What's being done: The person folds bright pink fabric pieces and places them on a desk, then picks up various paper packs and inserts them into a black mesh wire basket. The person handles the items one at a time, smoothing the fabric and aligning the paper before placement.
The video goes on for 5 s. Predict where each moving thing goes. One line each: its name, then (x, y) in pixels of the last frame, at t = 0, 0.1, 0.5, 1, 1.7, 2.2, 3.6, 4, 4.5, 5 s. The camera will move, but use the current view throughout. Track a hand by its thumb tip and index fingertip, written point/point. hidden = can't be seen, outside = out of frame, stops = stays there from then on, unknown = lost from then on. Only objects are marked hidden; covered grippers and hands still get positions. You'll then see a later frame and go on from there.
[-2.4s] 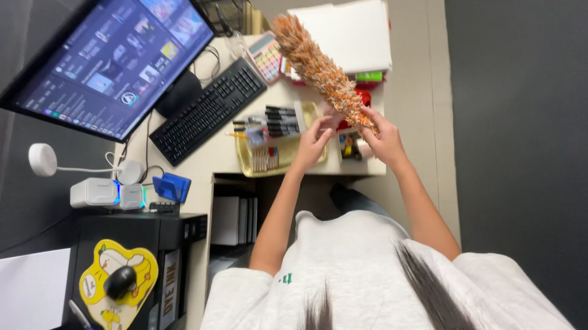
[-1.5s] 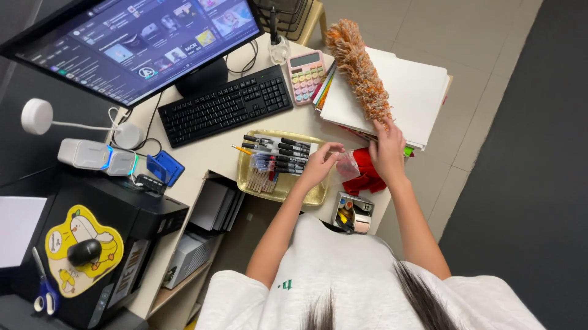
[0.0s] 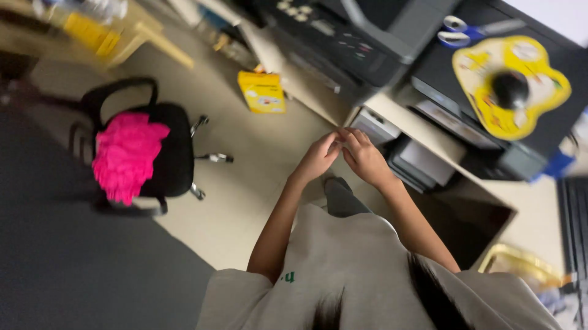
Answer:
bright pink fabric piece: (140, 142) (140, 142) (140, 142) (140, 142) (149, 141) (98, 138) (137, 14) outside outside outside
left hand: (340, 145)/(343, 135) (320, 145)/(321, 135) (255, 145)/(252, 138) (199, 163)/(198, 159) (172, 161)/(168, 158) (138, 153)/(123, 148) (175, 36)/(151, 0) outside outside outside
right hand: (342, 152)/(339, 131) (321, 151)/(313, 129) (261, 146)/(240, 135) (204, 163)/(182, 159) (177, 157)/(166, 152) (133, 134)/(129, 133) outside outside (278, 22)/(282, 16) outside

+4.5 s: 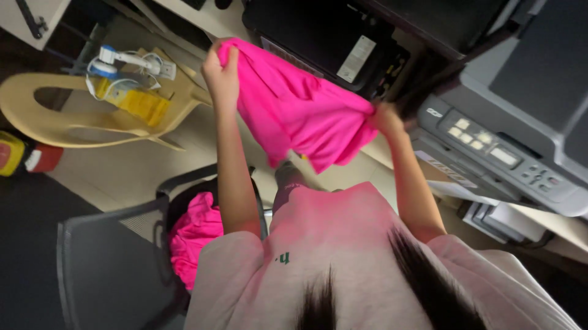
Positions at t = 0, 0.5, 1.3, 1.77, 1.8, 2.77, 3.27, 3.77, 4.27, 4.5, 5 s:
bright pink fabric piece: (299, 108) (296, 48) (308, 19) (294, 30) (294, 31) (292, 30) (312, 21) (329, 14) (337, 13) (326, 10) (319, 15)
left hand: (233, 47)/(231, 39) (248, 16)/(247, 4) (300, 22)/outside (301, 13)/(305, 0) (302, 10)/outside outside unknown
right hand: (366, 114)/(369, 105) (367, 75)/(353, 71) (342, 43)/(363, 29) (320, 27)/(329, 12) (321, 25)/(330, 11) outside unknown

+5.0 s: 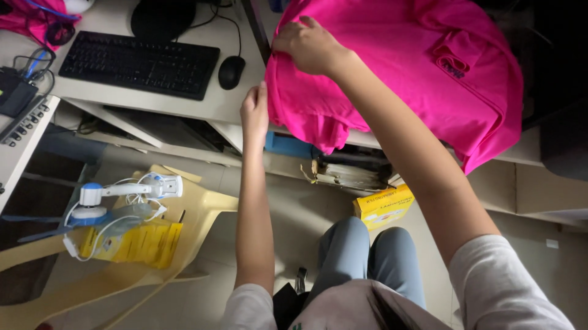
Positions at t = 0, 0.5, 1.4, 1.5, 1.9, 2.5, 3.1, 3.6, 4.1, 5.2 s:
bright pink fabric piece: (395, 73) (398, 76) (373, 60) (370, 58) (362, 53) (364, 54) (357, 56) (379, 57) (392, 67) (387, 85)
left hand: (260, 85)/(264, 86) (267, 82)/(264, 74) unknown
right hand: (293, 53)/(276, 48) (300, 51)/(284, 29) unknown

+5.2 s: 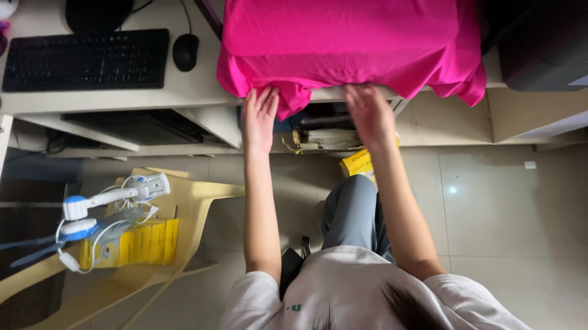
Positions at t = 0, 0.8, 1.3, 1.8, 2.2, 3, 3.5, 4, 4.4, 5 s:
bright pink fabric piece: (349, 44) (351, 48) (355, 43) (355, 44) (353, 47) (354, 37) (350, 33) (353, 6) (353, 8) outside
black printer labeled PIGMENT: hidden hidden hidden hidden hidden hidden (350, 31) (352, 1) hidden hidden
left hand: (252, 93)/(260, 85) (257, 98)/(267, 90) (242, 95)/(248, 87) (240, 87)/(246, 77) (234, 86)/(237, 74) (283, 78)/(291, 79) (275, 58)/(282, 54) (283, 41)/(284, 40) (279, 68)/(265, 60) (283, 44)/(250, 38)
right hand: (371, 91)/(366, 87) (315, 88)/(308, 95) (321, 86)/(319, 82) (316, 95)/(323, 90) (312, 97)/(308, 85) (421, 71)/(410, 69) (431, 51)/(412, 50) (415, 34)/(401, 37) (410, 70)/(422, 59) (408, 48)/(426, 31)

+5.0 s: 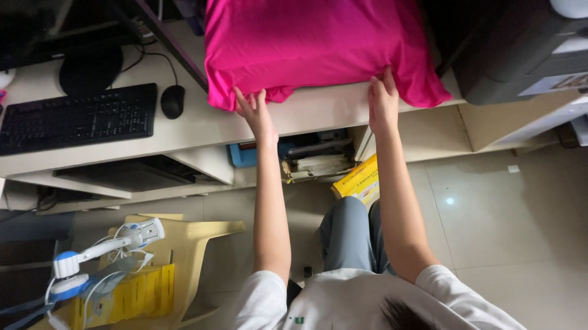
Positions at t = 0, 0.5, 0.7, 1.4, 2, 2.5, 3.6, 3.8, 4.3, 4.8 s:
bright pink fabric piece: (312, 46) (314, 47) (311, 45) (309, 64) (310, 80) (325, 92) (328, 69) stops
left hand: (262, 90)/(232, 87) (331, 93)/(313, 81) (371, 89)/(361, 75) (379, 88)/(383, 83) (222, 109)/(220, 113) (236, 100)/(241, 103) (241, 88)/(238, 90) (243, 111)/(246, 111) (266, 230)/(260, 222) outside
right hand: (373, 83)/(386, 67) (412, 73)/(423, 66) (420, 53)/(425, 52) (420, 60)/(426, 51) (304, 110)/(308, 96) (262, 104)/(261, 99) (276, 104)/(273, 103) (275, 112)/(271, 111) (273, 219)/(259, 219) outside

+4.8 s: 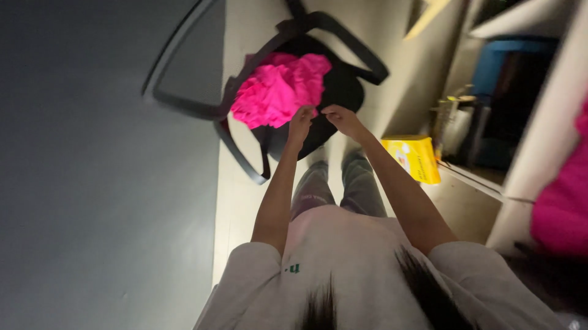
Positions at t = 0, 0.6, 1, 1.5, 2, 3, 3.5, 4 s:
bright pink fabric piece: (299, 81) (300, 89) (292, 86) (294, 87) (355, 120) outside outside outside
left hand: (310, 111)/(314, 106) (288, 129)/(285, 123) (289, 119)/(274, 103) (294, 117)/(289, 98) (390, 111)/(393, 92) outside unknown
right hand: (327, 116)/(323, 111) (289, 111)/(287, 106) (267, 104)/(265, 100) (296, 66)/(295, 65) (399, 92)/(398, 80) outside outside unknown

